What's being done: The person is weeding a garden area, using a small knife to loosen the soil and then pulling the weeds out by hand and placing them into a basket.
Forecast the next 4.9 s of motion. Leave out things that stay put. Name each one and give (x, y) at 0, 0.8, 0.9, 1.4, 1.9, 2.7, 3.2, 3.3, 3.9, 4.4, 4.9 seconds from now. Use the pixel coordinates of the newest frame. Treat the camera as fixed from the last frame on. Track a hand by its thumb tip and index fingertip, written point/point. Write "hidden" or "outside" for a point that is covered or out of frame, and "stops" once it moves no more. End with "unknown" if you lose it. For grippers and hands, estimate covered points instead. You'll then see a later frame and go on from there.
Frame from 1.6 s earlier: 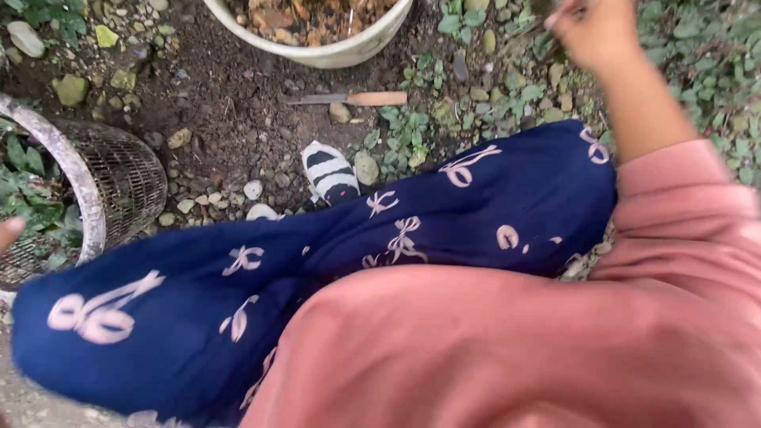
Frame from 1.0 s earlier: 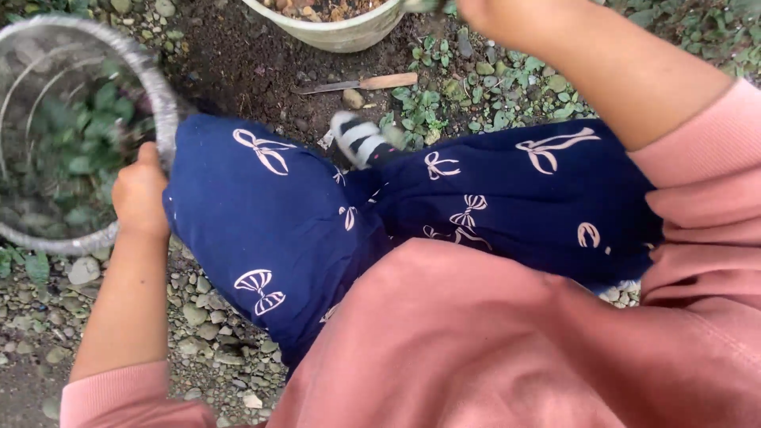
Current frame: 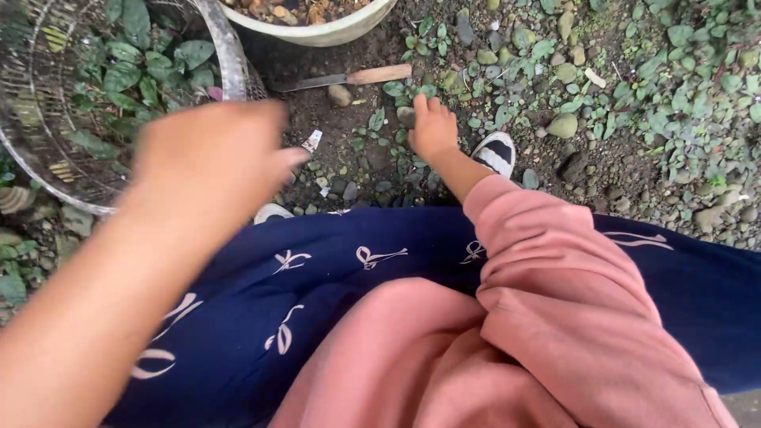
small green weed sprig: (378, 121) (361, 142) (361, 141) (379, 96) hidden hidden hidden hidden hidden hidden hidden
green weed with soil-covered roots: hidden hidden hidden (404, 151) (408, 153) (413, 154) (389, 132) (399, 139) (395, 136) (401, 113) (141, 134)
left hand: (293, 155)/(259, 142) (317, 154)/(319, 151) (318, 155)/(320, 153) (347, 149)/(350, 149) (380, 174)/(377, 175) (365, 169)/(362, 172) (358, 161)/(360, 163) (355, 161)/(357, 163) stops
right hand: (410, 133)/(417, 105) (374, 140)/(374, 135) (375, 140)/(374, 136) (387, 110)/(390, 108) (383, 162)/(376, 165) (409, 190)/(407, 184) (411, 138)/(407, 142) (419, 134)/(414, 137) (415, 129)/(414, 128) (416, 120)/(418, 119) (291, 95)/(284, 84)

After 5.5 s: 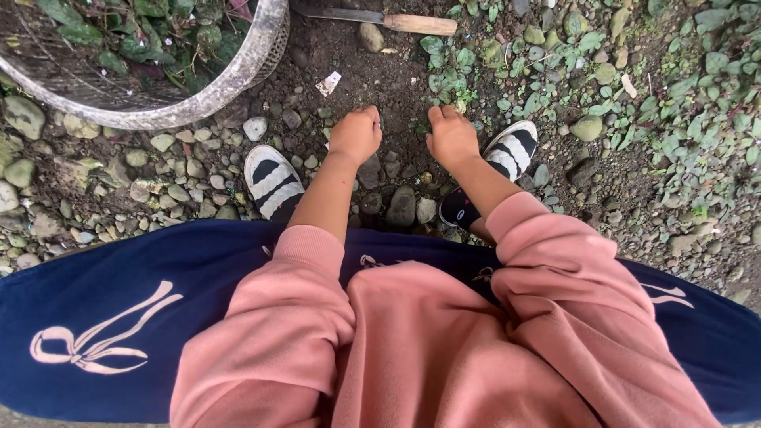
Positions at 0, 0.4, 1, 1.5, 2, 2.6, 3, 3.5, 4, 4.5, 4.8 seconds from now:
light green leafy weed: (448, 86) (448, 86) (453, 67) outside hidden hidden hidden hidden hidden hidden hidden
small green leafy weed: hidden hidden hidden hidden (448, 83) (461, 60) (462, 61) (465, 58) (328, 13) (180, 65) (180, 65)
right hand: (429, 139)/(436, 121) (436, 137)/(435, 131) (451, 93)/(452, 83) (379, 30)/outside (428, 141)/(419, 131) (439, 104)/(443, 93) (441, 97)/(440, 88) (482, 77)/(474, 79) (394, 24)/(392, 1) (426, 128)/(422, 120) (432, 120)/(432, 119)

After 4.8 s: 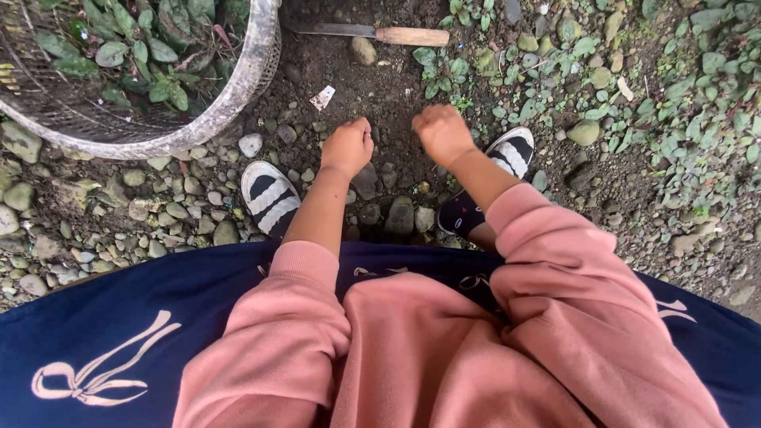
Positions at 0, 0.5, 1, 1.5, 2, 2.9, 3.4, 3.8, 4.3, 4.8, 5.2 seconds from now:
gray plastic mesh basket: (133, 62) (133, 62) (133, 62) (133, 62) (133, 62) (133, 62) (133, 62) (133, 62) (103, 15) (101, 29) (125, 35)
small knife with wooden handle: (373, 33) (373, 33) (373, 33) (373, 33) (373, 33) (373, 33) (373, 33) (373, 33) (373, 33) (368, 56) (373, 159)
small yellowish stone: (451, 117) (451, 117) (451, 117) (451, 117) (403, 119) (388, 124) stops
small purplish weed: (438, 105) (237, 6) hidden hidden hidden hidden hidden hidden hidden hidden hidden
left hand: (368, 137)/(367, 135) (372, 132)/(372, 135) (370, 136)/(370, 134) (372, 137)/(372, 134) (373, 137)/(373, 136) (396, 120)/(401, 118) (408, 73)/(400, 45) (273, 96)/(239, 2) (251, 123)/(232, 90) (263, 131)/(243, 100) (267, 133)/(240, 90)
right hand: (422, 129)/(422, 129) (336, 30)/outside (455, 108)/(462, 104) (483, 98)/(480, 94) (431, 112)/(431, 105) (500, 79)/(492, 70) (464, 110)/(467, 104) (475, 81)/(473, 86) outside (405, 87)/(403, 68) (404, 134)/(413, 119)

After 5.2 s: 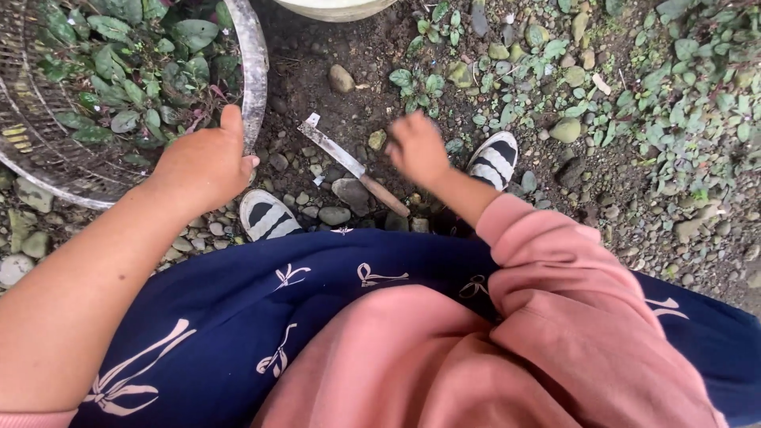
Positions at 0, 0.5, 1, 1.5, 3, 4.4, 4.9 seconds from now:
gray plastic mesh basket: (125, 89) (128, 90) (131, 89) (128, 97) (128, 95) (128, 94) (108, 85)
broad-leaved green weed: (417, 88) (417, 88) (411, 85) (412, 87) (408, 84) (448, 83) (217, 48)
left hand: (254, 163)/(227, 127) (253, 165)/(228, 131) (252, 166)/(228, 128) (258, 171)/(233, 138) (260, 169)/(236, 140) (261, 164)/(242, 130) (263, 161)/(241, 129)
right hand: (390, 149)/(397, 134) (427, 102)/(433, 91) (427, 98)/(429, 91) (437, 98)/(438, 90) (425, 98)/(426, 87) (442, 81)/(447, 76) (265, 75)/(252, 48)

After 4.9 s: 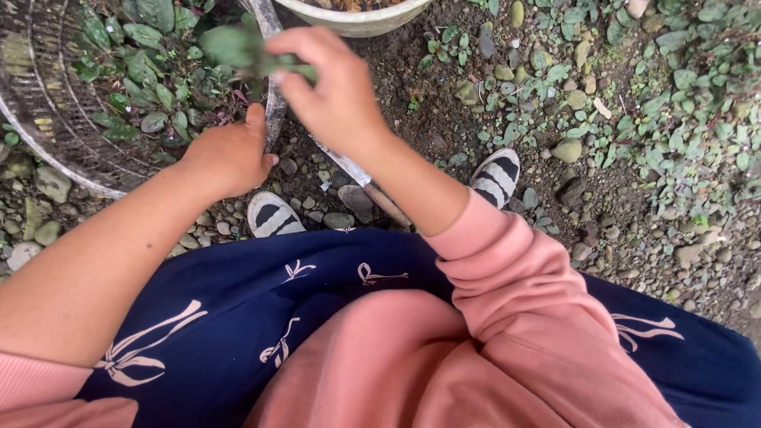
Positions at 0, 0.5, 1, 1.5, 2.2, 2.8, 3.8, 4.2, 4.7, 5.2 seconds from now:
gray plastic mesh basket: (137, 83) (146, 75) (139, 42) (148, 41) (148, 39) (150, 45) (155, 49) (161, 51) (174, 61) (182, 62)
green and purple weed: (447, 46) (447, 46) (447, 46) (447, 46) (433, 54) (438, 44) (219, 62) (203, 103) stops
left hand: (275, 160)/(257, 129) (272, 158)/(255, 122) (271, 154)/(251, 112) (277, 160)/(253, 113) (281, 159)/(261, 130) (282, 160)/(257, 124) (279, 160)/(253, 115) (277, 160)/(256, 134) (275, 160)/(251, 125) (276, 164)/(251, 127)
right hand: (284, 78)/(275, 53) (396, 91)/(386, 77) (415, 98)/(412, 98) (358, 36)/(356, 29) (451, 65)/(449, 30) (447, 61)/(439, 47) (296, 70)/(292, 33) (453, 69)/(454, 52) (464, 51)/(462, 45) (468, 47)/(469, 38)

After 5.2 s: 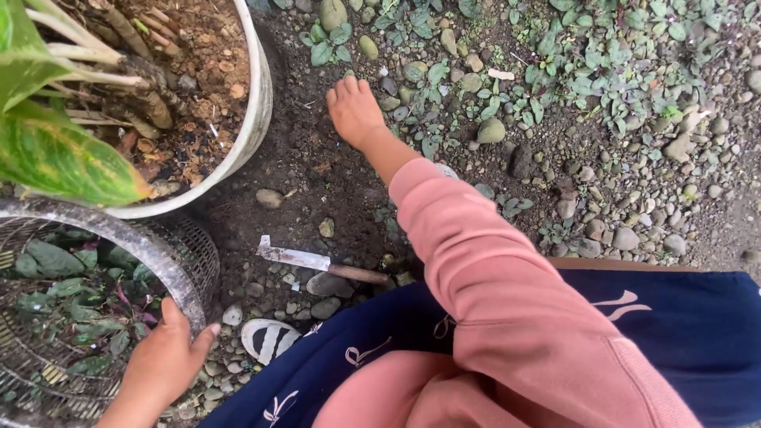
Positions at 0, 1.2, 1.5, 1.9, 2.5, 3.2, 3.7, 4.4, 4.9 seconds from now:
gray plastic mesh basket: (89, 311) outside (17, 336) (33, 317) (34, 327) (94, 365) (82, 358) stops
left hand: (219, 331)/(184, 311) (206, 345)/(186, 328) (217, 338)/(191, 320) stops
right hand: (339, 110)/(337, 100) (335, 124)/(323, 116) (346, 111)/(336, 113) (346, 110)/(343, 107) (337, 115)/(339, 106) (338, 221)/(336, 219) (376, 223)/(384, 224) (385, 216)/(381, 215) (400, 213)/(390, 209)

